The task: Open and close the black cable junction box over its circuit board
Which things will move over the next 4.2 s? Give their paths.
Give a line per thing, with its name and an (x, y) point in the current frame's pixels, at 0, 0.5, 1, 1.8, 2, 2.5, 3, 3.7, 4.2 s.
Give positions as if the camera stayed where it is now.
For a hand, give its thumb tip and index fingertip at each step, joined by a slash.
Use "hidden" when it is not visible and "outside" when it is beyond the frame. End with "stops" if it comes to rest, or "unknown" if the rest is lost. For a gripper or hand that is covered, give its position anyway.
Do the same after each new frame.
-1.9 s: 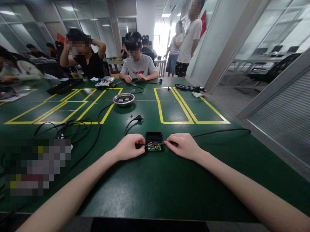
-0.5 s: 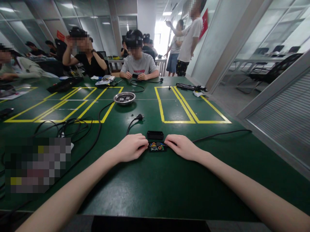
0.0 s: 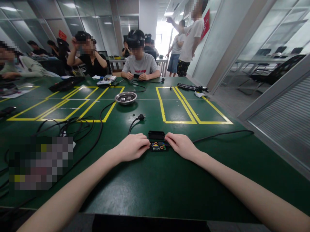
left hand: (148, 147)/(146, 150) (150, 145)/(150, 148) (150, 144)/(150, 146) (148, 136)/(147, 137) (149, 137)/(149, 136) (151, 137)/(152, 134) (151, 138)/(151, 134) (151, 138)/(151, 135) (152, 146)/(153, 138)
right hand: (165, 138)/(166, 142) (165, 138)/(162, 139) (166, 138)/(164, 139) (165, 139)/(160, 131) (166, 137)/(160, 132) (165, 138)/(160, 133) (166, 139)/(161, 134) (166, 138)/(161, 134) (167, 142)/(161, 139)

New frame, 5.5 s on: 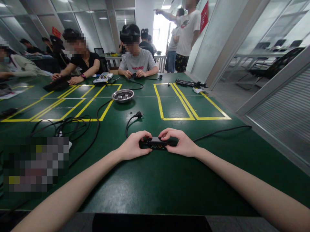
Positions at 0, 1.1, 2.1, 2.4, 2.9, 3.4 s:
left hand: (150, 150)/(152, 141) (155, 147)/(155, 140) (158, 151)/(153, 143) (157, 143)/(154, 142) (154, 149)/(153, 140) (156, 149)/(155, 144)
right hand: (166, 146)/(165, 144) (160, 147)/(155, 141) (159, 151)/(156, 143) (161, 147)/(154, 141) (159, 148)/(156, 140) (159, 148)/(157, 143)

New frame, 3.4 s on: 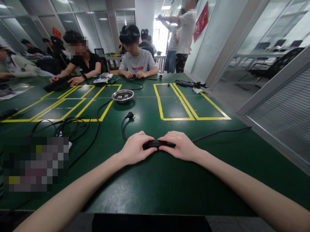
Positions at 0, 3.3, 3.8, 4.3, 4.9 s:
black junction box lid: (156, 142) hidden hidden (205, 114) (157, 150)
black junction box base: (157, 148) hidden hidden (199, 119) (157, 171)
circuit board with power cable: hidden hidden hidden (204, 116) (158, 156)
left hand: (156, 149)/(155, 144) (156, 151)/(161, 147) (156, 151)/(161, 148) (155, 152)/(160, 148) (162, 165)/(157, 149)

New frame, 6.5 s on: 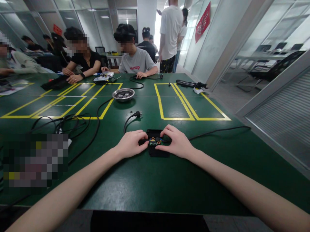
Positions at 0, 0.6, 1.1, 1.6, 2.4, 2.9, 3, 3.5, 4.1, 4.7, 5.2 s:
left hand: (146, 142)/(146, 142) (147, 141)/(147, 142) (146, 140)/(146, 141) (145, 142)/(145, 143) (144, 147)/(145, 147) (144, 148)/(143, 149) (144, 146)/(143, 147) (144, 146)/(142, 148) (144, 146)/(142, 149) (146, 136)/(147, 134) (147, 138)/(149, 132)
right hand: (156, 147)/(162, 139) (159, 144)/(159, 138) (168, 141)/(168, 141) (168, 141)/(168, 142) (168, 141)/(171, 146) (167, 142)/(169, 147) (167, 140)/(171, 146) (163, 139)/(170, 147) (163, 140)/(168, 146) (162, 136)/(163, 134) (163, 138)/(160, 132)

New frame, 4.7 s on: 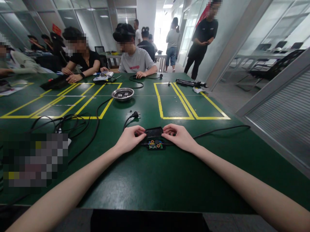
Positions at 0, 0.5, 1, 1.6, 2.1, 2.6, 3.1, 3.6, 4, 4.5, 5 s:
black junction box lid: (155, 132) (155, 134) (155, 136) (156, 141) (156, 142) (156, 141) (156, 141) (156, 141) (157, 140) (156, 141) (155, 140)
left hand: (146, 135)/(146, 134) (146, 137)/(148, 132) (146, 139)/(148, 135) (147, 152)/(149, 141) (148, 150)/(149, 144) (150, 146)/(153, 140) (152, 147)/(152, 144) (156, 148)/(153, 140) (156, 146)/(151, 141) (156, 148)/(152, 139) (154, 143)/(154, 141)
right hand: (161, 135)/(162, 133) (162, 137)/(159, 131) (162, 134)/(161, 134) (164, 144)/(163, 142) (164, 149)/(158, 142) (159, 145)/(153, 140) stops

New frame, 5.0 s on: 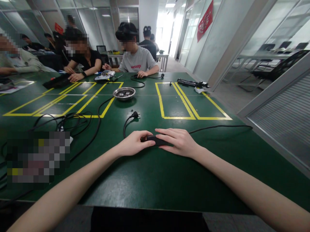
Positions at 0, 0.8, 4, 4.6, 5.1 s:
black junction box lid: (156, 139) (157, 136) (214, 112) (199, 114) (185, 116)
black junction box base: hidden hidden (211, 118) (193, 122) (178, 126)
circuit board with power cable: hidden hidden (214, 115) (199, 119) (186, 121)
left hand: (156, 142)/(155, 141) (153, 138)/(155, 129) (153, 148)/(157, 145) (153, 148)/(158, 146) (153, 147)/(158, 143)
right hand: (161, 146)/(155, 138) (161, 143)/(154, 131) (217, 113)/(222, 114) unknown

